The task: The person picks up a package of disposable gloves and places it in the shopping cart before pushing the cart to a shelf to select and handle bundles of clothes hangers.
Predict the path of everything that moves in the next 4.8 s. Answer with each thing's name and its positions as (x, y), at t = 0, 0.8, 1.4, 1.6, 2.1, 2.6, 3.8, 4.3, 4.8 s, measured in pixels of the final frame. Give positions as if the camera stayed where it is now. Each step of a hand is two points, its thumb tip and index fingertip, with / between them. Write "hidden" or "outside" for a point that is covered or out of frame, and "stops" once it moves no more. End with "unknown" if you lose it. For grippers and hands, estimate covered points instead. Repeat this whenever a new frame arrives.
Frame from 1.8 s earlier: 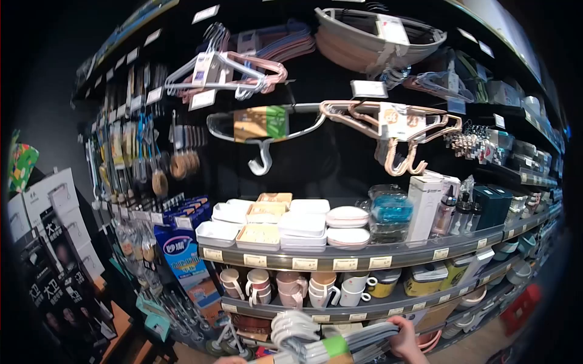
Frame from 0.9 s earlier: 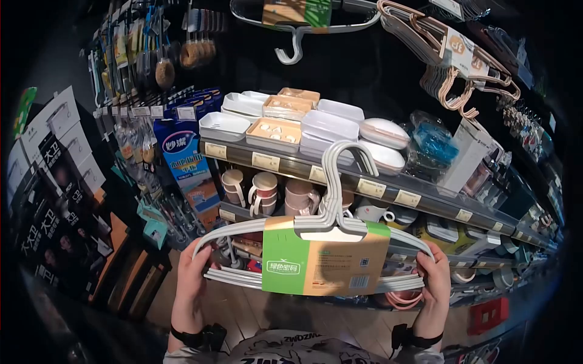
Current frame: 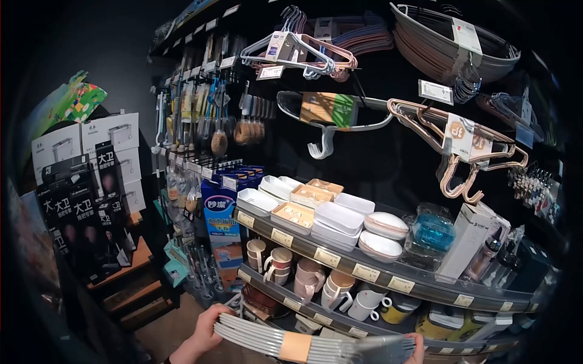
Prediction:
grey hanger bundle with green and tan sleeve: (314, 347) (266, 281) (233, 246) (228, 238) (234, 234) (234, 237) (225, 219) (245, 164) (287, 103)
left hand: (235, 323)/(231, 313) (199, 261)/(203, 254) (182, 232)/(191, 227) (175, 217)/(186, 208) (186, 203)/(199, 205) (187, 209)/(197, 211) (182, 183)/(194, 174) (198, 129)/(217, 144) (229, 88)/(244, 92)
right hand: (412, 342)/(411, 330) (349, 315)/(354, 307) (288, 296)/(292, 297) (287, 294)/(290, 298) (301, 281)/(301, 287) (295, 277)/(296, 283) (299, 273)/(325, 246) (346, 159)/(356, 154) (374, 81)/(373, 84)

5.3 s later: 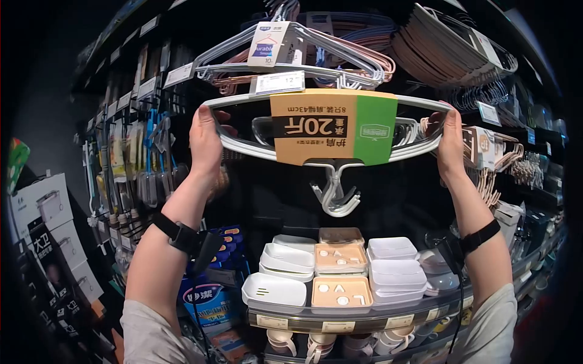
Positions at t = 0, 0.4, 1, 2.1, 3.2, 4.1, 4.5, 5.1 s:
grey hanger bundle with green and tan sleeve: (332, 129) (327, 128) (325, 127) (346, 138) hidden hidden hidden hidden
left hand: (203, 105)/(221, 110) (206, 95)/(224, 102) (228, 102)/(239, 107) (284, 157)/(270, 145) unknown
right hand: (454, 109)/(438, 104) (455, 111)/(440, 109) (449, 108)/(438, 108) (400, 145)/(416, 114) unknown

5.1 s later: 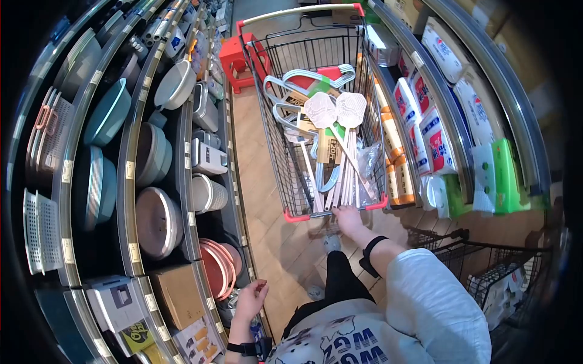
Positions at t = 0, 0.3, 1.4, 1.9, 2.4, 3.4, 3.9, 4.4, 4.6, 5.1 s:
grey hanger bundle with green and tan sleeve: (317, 82) (317, 82) (317, 82) (348, 214) (359, 320) outside outside hidden hidden hidden
wire shopping cart with red trim: (321, 127) (324, 165) (337, 265) (332, 277) (340, 304) hidden hidden hidden hidden hidden
left hand: (267, 287)/(265, 283) (281, 314)/(280, 307) (314, 339)/(310, 332) (312, 345)/(308, 338) (310, 346)/(298, 338) outside unknown
right hand: (340, 216)/(335, 212) (347, 268)/(342, 264) (340, 262)/(334, 261) (339, 231)/(334, 230) outside outside unknown

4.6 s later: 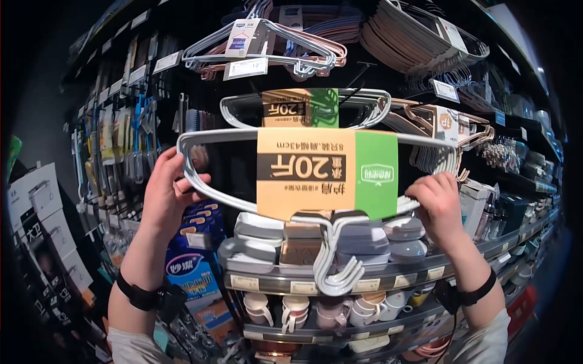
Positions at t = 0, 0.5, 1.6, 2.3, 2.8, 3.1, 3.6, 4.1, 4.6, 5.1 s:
grey hanger bundle with green and tan sleeve: (325, 175) (312, 108) (306, 110) (304, 113) stops
left hand: (177, 153)/(186, 149) (199, 104)/(198, 95) (216, 101)/(217, 97) (217, 102)/(218, 103) (219, 112)/(217, 110) (221, 118)/(221, 113) (439, 344)/(437, 343) outside outside outside
right hand: (418, 204)/(415, 195) (394, 134)/(388, 125) (364, 131)/(367, 111) (355, 135)/(360, 115) (361, 138)/(364, 115) (378, 163)/(380, 144) outside unknown

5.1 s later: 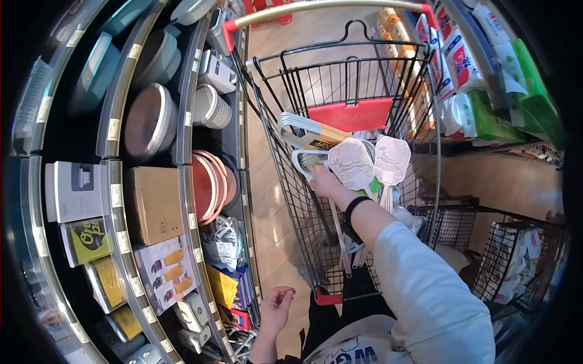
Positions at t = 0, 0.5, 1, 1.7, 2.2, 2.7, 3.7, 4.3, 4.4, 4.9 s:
grey hanger bundle with green and tan sleeve: (319, 166) (341, 184) (368, 295) outside outside outside hidden hidden hidden hidden
left hand: (290, 292)/(291, 291) (323, 268)/(325, 267) (309, 297)/(293, 279) outside outside unknown
right hand: (310, 182)/(312, 173) (321, 196)/(321, 191) (521, 315)/(479, 348) unknown

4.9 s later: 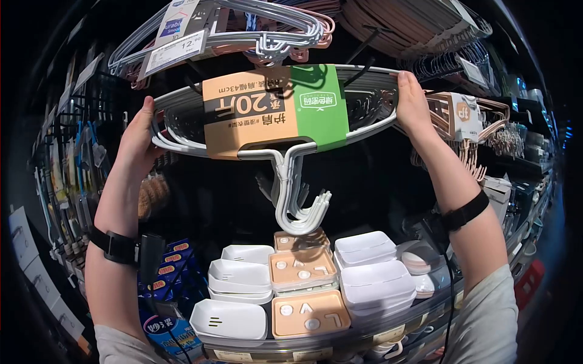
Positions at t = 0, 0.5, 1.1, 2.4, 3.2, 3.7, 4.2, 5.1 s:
left hand: (151, 95)/(167, 105) (142, 100)/(159, 110) (114, 132)/(119, 129) outside unknown
right hand: (402, 72)/(394, 75) (413, 78)/(401, 83) (495, 159)/(473, 145) unknown

